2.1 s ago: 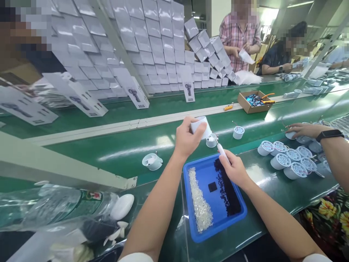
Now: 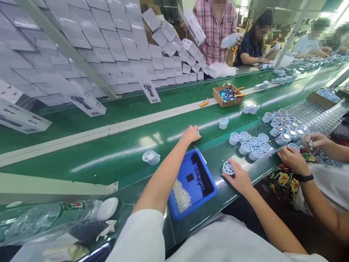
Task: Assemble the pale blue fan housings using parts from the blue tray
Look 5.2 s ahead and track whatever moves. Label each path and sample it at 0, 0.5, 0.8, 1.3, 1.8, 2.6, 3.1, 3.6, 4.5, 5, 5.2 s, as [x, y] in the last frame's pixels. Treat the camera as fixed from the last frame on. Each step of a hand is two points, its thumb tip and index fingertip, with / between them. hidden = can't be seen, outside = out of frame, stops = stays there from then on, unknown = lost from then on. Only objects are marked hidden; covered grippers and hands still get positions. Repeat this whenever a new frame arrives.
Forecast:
pale blue fan housing: [229, 168] [236, 165] [246, 171] [249, 152] [225, 153] [224, 153] [217, 168] [197, 195] [187, 198] [192, 201] [192, 199]
pale blue fan housing: [195, 132] [167, 150] [164, 148] [141, 164] [155, 202] [155, 195] [148, 187] [133, 204] stops
pale blue fan housing: [151, 157] [146, 153] hidden hidden hidden hidden [138, 189] [126, 190] stops
left hand: [199, 138]/[198, 131] [171, 151]/[165, 148] [170, 149]/[163, 148] [150, 160]/[137, 159] [160, 198]/[149, 204] [159, 189]/[151, 185] [152, 188]/[145, 180] [151, 188]/[150, 183] [195, 206]/[182, 192] [199, 210]/[191, 188] [199, 211]/[191, 188]
right hand: [225, 174]/[229, 161] [230, 169]/[239, 157] [237, 173]/[248, 165] [241, 157]/[255, 143] [222, 156]/[225, 142] [222, 157]/[224, 143] [212, 177]/[215, 158] [193, 208]/[195, 186] [223, 176]/[223, 171] [226, 173]/[222, 175] [225, 176]/[222, 178]

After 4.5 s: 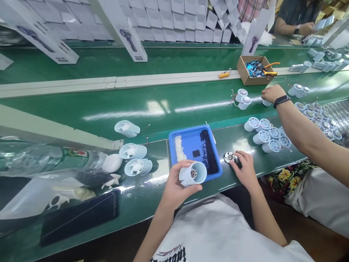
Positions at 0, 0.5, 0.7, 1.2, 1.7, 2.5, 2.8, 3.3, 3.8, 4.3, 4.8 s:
white electric screwdriver: [211, 134] [211, 134] [211, 134] [211, 134] [211, 134] [211, 134] [211, 134] [211, 134] [217, 130] [215, 115] [191, 136]
pale blue fan housing: [193, 174] [197, 178] [198, 177] [199, 178] [197, 178] [203, 184] [173, 186] [130, 179] [119, 182] stops
white fan impeller: [230, 157] [230, 153] [229, 154] [227, 155] [230, 155] [192, 175] [174, 185] [128, 178] [117, 183] stops
pale blue fan housing: [127, 129] [127, 129] [127, 129] [127, 129] [127, 129] [127, 129] [127, 129] [127, 129] [161, 123] [168, 117] [170, 115]
left hand: [202, 185]/[189, 167] [205, 190]/[199, 166] [206, 190]/[200, 166] [207, 190]/[200, 168] [206, 188]/[199, 167] [207, 186]/[208, 175] [179, 187]/[175, 174] [143, 174]/[121, 174] [170, 126]/[166, 121] [178, 116]/[176, 116] [184, 123]/[183, 112]
right hand: [230, 161]/[232, 155] [235, 159]/[230, 160] [233, 161]/[230, 162] [226, 158]/[226, 155] [229, 160]/[231, 154] [204, 178]/[203, 165] [204, 165]/[201, 157] [214, 141]/[212, 133] [219, 134]/[218, 136] [213, 119]/[216, 122] [192, 134]/[192, 136]

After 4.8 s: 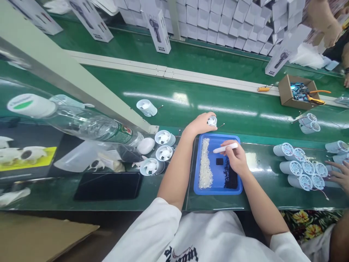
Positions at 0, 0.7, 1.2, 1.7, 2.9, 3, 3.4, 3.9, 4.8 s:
white electric screwdriver: [225, 148] [225, 148] [225, 150] [237, 150] [247, 149] [252, 145] [252, 140] [251, 141] [240, 145]
pale blue fan housing: [212, 121] [199, 108] [201, 106] [212, 105] [232, 113] [234, 117] [237, 120] [237, 121] [245, 131]
left hand: [215, 129]/[216, 117] [204, 113]/[200, 101] [205, 111]/[202, 98] [218, 111]/[212, 94] [229, 108]/[228, 109] [231, 111]/[229, 112] [235, 114]/[232, 116] [236, 115]/[233, 117] [243, 111]/[226, 128]
right hand: [226, 145]/[222, 146] [224, 147]/[223, 147] [223, 148]/[222, 148] [234, 144]/[236, 150] [251, 149]/[249, 147] [256, 147]/[253, 145] [254, 144]/[252, 140] [253, 144]/[250, 140] [239, 148]/[227, 144]

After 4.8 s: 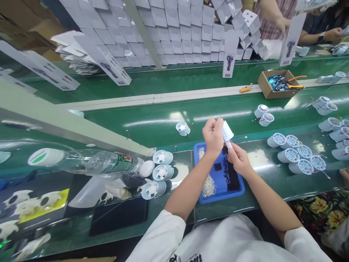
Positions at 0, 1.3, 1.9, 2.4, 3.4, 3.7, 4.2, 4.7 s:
white electric screwdriver: [229, 146] [217, 153] [229, 150] [230, 149] [225, 153] [225, 154] [235, 143] [236, 141]
pale blue fan housing: [226, 132] [253, 127] stops
pale blue fan housing: [183, 129] [199, 123] [197, 124] [199, 118] [201, 111] [198, 109] [214, 122] [217, 125]
left hand: [222, 114]/[212, 133] [207, 126]/[208, 125] [198, 126]/[201, 123] [200, 123]/[199, 114] [204, 108]/[195, 104] [195, 100]/[188, 106] [213, 114]/[212, 119] [217, 117]/[215, 122]
right hand: [229, 148]/[220, 147] [216, 153]/[216, 152] [226, 146]/[229, 151] [226, 145]/[229, 151] [221, 150]/[224, 154] [221, 152]/[223, 156] [238, 146]/[238, 144] [238, 145]/[237, 141]

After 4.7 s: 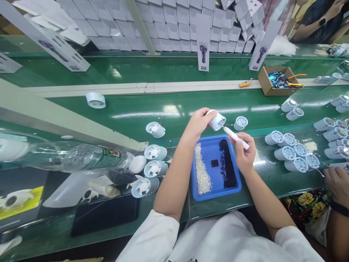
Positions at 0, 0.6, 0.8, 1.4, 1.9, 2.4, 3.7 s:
white electric screwdriver: [236, 138] [229, 138] [223, 140] [225, 142] [227, 141] [233, 141] [265, 134]
pale blue fan housing: [216, 120] [215, 121] [218, 123] [222, 126] [223, 125] [231, 116] [225, 137]
left hand: [217, 112]/[215, 116] [218, 112]/[211, 119] [222, 116]/[216, 122] [227, 121]/[221, 128] [229, 120]/[223, 125] [240, 127]/[223, 106] [223, 145]/[226, 130]
right hand: [238, 142]/[237, 138] [228, 142]/[226, 136] [221, 144]/[217, 143] [225, 144]/[215, 144] [232, 141]/[218, 143] [235, 141]/[223, 141] [266, 131]/[258, 130]

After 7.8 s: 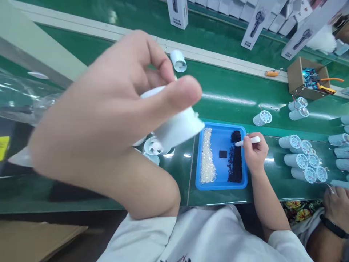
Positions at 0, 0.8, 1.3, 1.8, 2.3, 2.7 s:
white electric screwdriver: [247, 142] [245, 142] [233, 152] [259, 135] [260, 135] [248, 134]
pale blue fan housing: hidden [211, 81] [231, 96] [240, 108] [242, 110] [245, 109]
right hand: [245, 137]/[245, 142] [240, 138]/[241, 144] [230, 151]/[230, 153] [264, 141]/[258, 133] [266, 142]/[259, 133] [249, 138]/[242, 132]

